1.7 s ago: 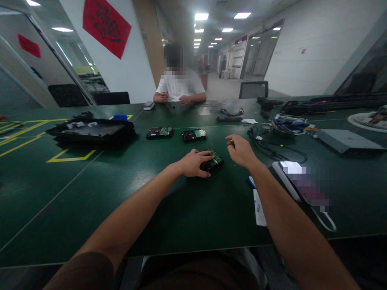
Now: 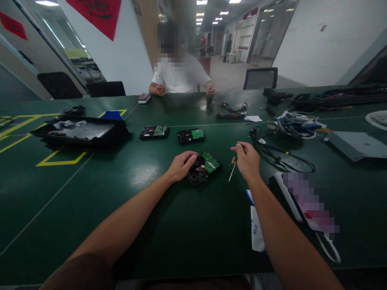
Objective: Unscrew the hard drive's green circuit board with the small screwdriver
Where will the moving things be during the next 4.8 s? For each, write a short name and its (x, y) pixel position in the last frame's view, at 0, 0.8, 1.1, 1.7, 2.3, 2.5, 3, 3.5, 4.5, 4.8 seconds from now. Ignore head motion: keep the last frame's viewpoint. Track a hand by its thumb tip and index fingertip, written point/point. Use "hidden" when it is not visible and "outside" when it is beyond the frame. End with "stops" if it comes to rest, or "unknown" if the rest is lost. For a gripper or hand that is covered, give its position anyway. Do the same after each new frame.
black hard drive with green circuit board: (203, 168) (204, 165) (202, 167) (201, 171) (202, 177) stops
small green and yellow screwdriver: (235, 162) (236, 159) (232, 155) (233, 146) (226, 151) (222, 153) (221, 153) (220, 153) (217, 151) (220, 153)
left hand: (196, 156)/(199, 155) (196, 154)/(199, 154) (194, 155)/(196, 155) (196, 150)/(200, 147) (195, 163)/(195, 160) (194, 166)/(195, 162) (194, 166)/(195, 162) (195, 166)/(196, 162) (192, 164)/(197, 160) (191, 163)/(197, 160)
right hand: (237, 144)/(236, 142) (234, 146)/(238, 140) (235, 144)/(241, 141) (234, 145)/(247, 130) (222, 150)/(232, 134) (217, 154)/(225, 137) (216, 154)/(223, 138) (214, 155)/(222, 135) (217, 153)/(219, 138) (216, 154)/(220, 138)

